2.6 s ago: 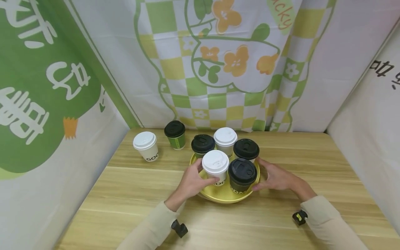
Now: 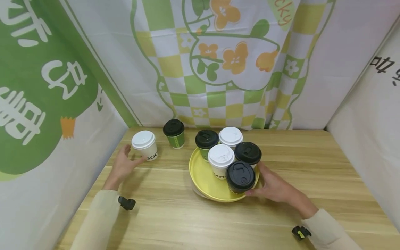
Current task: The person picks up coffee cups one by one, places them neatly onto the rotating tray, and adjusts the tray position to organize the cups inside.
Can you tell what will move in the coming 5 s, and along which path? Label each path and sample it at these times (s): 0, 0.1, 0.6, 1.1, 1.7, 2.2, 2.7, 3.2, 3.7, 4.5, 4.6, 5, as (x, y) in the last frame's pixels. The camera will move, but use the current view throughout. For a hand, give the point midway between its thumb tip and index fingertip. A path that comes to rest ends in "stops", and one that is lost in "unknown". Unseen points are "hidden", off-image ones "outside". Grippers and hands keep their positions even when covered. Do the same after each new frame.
white paper cup with white lid: (146, 145) (145, 145) (145, 145) (148, 145) (161, 147) (186, 159) (203, 171) (208, 176) (211, 179) stops
left hand: (134, 149) (136, 148) (142, 144) (144, 144) (158, 147) (182, 158) (198, 170) (204, 174) (207, 178) (208, 180) (207, 179) (199, 178)

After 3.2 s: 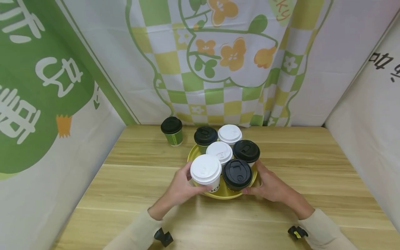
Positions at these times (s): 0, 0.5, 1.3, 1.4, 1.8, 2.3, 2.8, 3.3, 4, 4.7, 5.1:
left hand: (202, 172) (205, 176) (206, 178) (205, 177) (197, 176) (161, 150) (159, 136) (167, 131) (167, 132) (166, 133) (169, 140)

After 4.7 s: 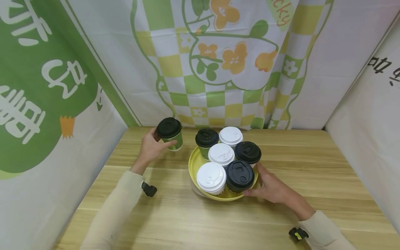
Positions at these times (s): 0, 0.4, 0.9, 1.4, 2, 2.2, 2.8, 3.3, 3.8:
green paper cup with black lid: (170, 133) (175, 140) (182, 148) (191, 151) (194, 154) (194, 155) (196, 157) stops
left hand: (167, 134) (171, 141) (177, 150) (186, 153) (189, 157) (189, 157) (191, 160) (190, 161) (187, 162)

